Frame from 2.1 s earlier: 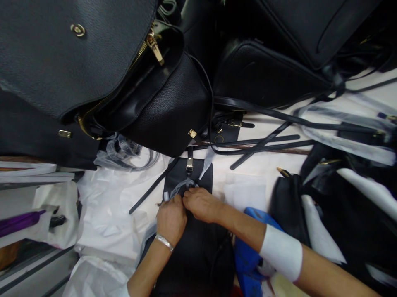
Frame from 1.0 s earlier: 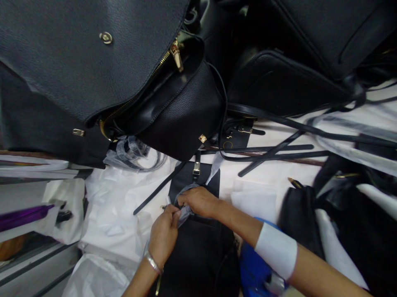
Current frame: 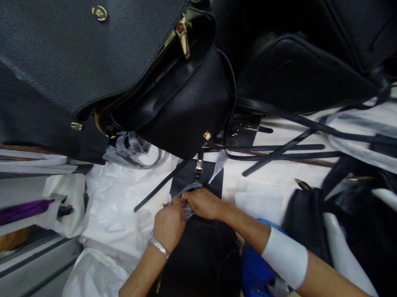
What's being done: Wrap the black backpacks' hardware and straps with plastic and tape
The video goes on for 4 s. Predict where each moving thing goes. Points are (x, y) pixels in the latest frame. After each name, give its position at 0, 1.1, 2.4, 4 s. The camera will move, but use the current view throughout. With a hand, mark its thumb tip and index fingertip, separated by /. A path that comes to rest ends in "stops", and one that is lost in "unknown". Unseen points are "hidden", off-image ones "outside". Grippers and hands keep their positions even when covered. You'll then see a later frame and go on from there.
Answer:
plastic-wrapped straps: (185, 196) (186, 200) (187, 193) (223, 101)
left hand: (179, 205)/(180, 206) (181, 211)/(179, 212) (180, 217)/(181, 204) unknown
right hand: (189, 204)/(183, 202) (200, 193)/(193, 192) (192, 224)/(171, 205) (185, 207)/(189, 204)

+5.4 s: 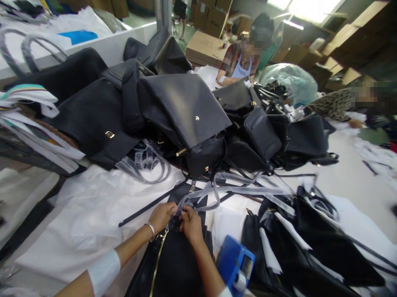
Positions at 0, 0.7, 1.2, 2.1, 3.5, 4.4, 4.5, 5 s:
plastic-wrapped straps: (214, 188) (213, 184) (219, 183) (214, 184) (214, 183) (217, 181) (217, 182) (221, 182)
left hand: (176, 208)/(175, 215) (174, 214)/(176, 218) (182, 209)/(183, 211) (178, 210)/(179, 214) (190, 217)/(190, 223) (195, 214)/(195, 218) (194, 216)/(190, 225) (190, 224)/(189, 228)
right hand: (184, 212)/(181, 209) (184, 218)/(182, 217) (181, 218)/(181, 218) unknown

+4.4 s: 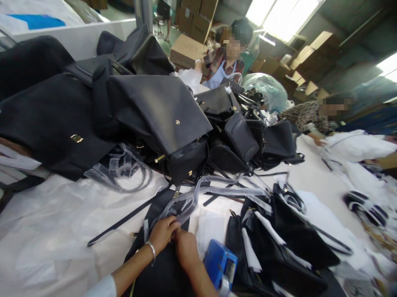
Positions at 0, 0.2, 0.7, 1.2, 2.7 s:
black backpack with gold zipper: (163, 264) (163, 264) (163, 264) (163, 264) (153, 282)
left hand: (178, 223)/(178, 227) (177, 226)/(173, 235) (172, 234)/(172, 239) unknown
right hand: (178, 236)/(173, 236) (178, 234)/(176, 236) (177, 225)/(175, 232) (171, 242)/(168, 242) outside/(147, 293)

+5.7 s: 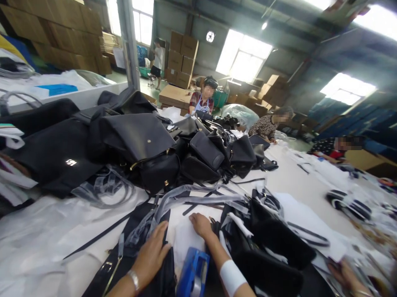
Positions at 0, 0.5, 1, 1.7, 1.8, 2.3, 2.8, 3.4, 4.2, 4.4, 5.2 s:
black backpack with gold zipper: (136, 257) (136, 257) (136, 257) (136, 257) (136, 257) (136, 257) (122, 296) outside outside outside outside
small white wrapping sheet: (187, 233) (187, 233) (187, 233) (197, 221) (201, 214) (135, 261) outside outside outside (46, 296) outside
left hand: (164, 244)/(166, 226) (181, 235)/(185, 234) (181, 235)/(186, 226) (179, 232)/(188, 219) (182, 233)/(191, 224) (116, 228)/(141, 239) outside/(28, 288) (39, 286)/(62, 268) (42, 289)/(71, 263) (43, 285)/(72, 267) (56, 282)/(80, 271)
right hand: (193, 217)/(193, 218) (190, 220)/(188, 221) (198, 219)/(196, 219) (203, 209)/(205, 206) (207, 204)/(209, 203) (145, 240)/(146, 243) (85, 290)/(96, 293) (50, 292)/(62, 275) (74, 264)/(86, 249) (74, 263)/(83, 253) (82, 262)/(87, 259)

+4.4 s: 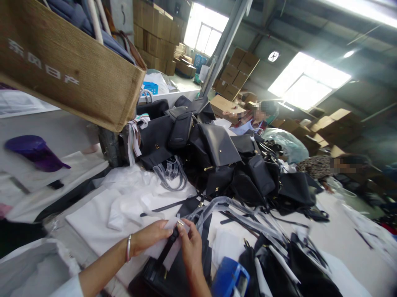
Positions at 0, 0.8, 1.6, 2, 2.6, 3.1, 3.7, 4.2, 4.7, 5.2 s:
black backpack with gold zipper: (175, 266) (177, 269) (175, 273) (176, 273) (176, 273) (175, 270) (175, 272) (178, 269) (182, 269) (184, 267)
small white wrapping sheet: (169, 239) (174, 242) (175, 244) (176, 245) (176, 245) (175, 239) (179, 229) (180, 231) (191, 247) (203, 259)
left hand: (176, 232)/(184, 228) (181, 234)/(187, 234) (179, 240)/(188, 231) (182, 239)/(188, 239) (181, 235)/(185, 241) (179, 236)/(182, 248) (184, 242)/(186, 236) (185, 242)/(188, 240) (190, 242)/(189, 248) (192, 262)/(197, 261)
right hand: (181, 226)/(180, 221) (186, 228)/(181, 226) (186, 227)/(182, 231) (187, 228)/(183, 232) (186, 229)/(184, 234) (185, 236)/(179, 234) (186, 233)/(187, 243) (189, 235)/(186, 238) (193, 240)/(190, 235) (197, 253)/(195, 246)

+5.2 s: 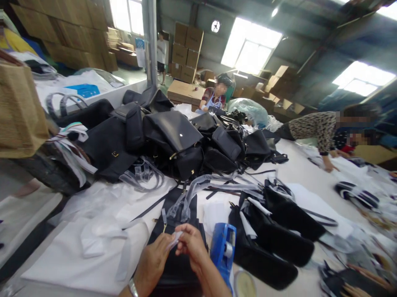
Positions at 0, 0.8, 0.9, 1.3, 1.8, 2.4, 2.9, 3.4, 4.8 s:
black backpack with gold zipper: (175, 252) (188, 244) (184, 247) (186, 251) (186, 253) (179, 254) (178, 254) (177, 254) (171, 253)
strip of clear tape: hidden hidden hidden (232, 270) (231, 285) (230, 286) (229, 290) hidden (178, 240)
left hand: (173, 246)/(179, 242) (180, 243)/(177, 242) (179, 241)/(174, 240) (181, 244)/(177, 242) (180, 244)/(175, 242) (177, 242)/(175, 243) (177, 243)/(176, 245) (178, 244)/(176, 244) (174, 246)/(173, 246)
right hand: (179, 235)/(176, 231) (186, 244)/(179, 232) (210, 253)/(204, 242) (233, 273)/(231, 284) (232, 295)/outside outside outside unknown

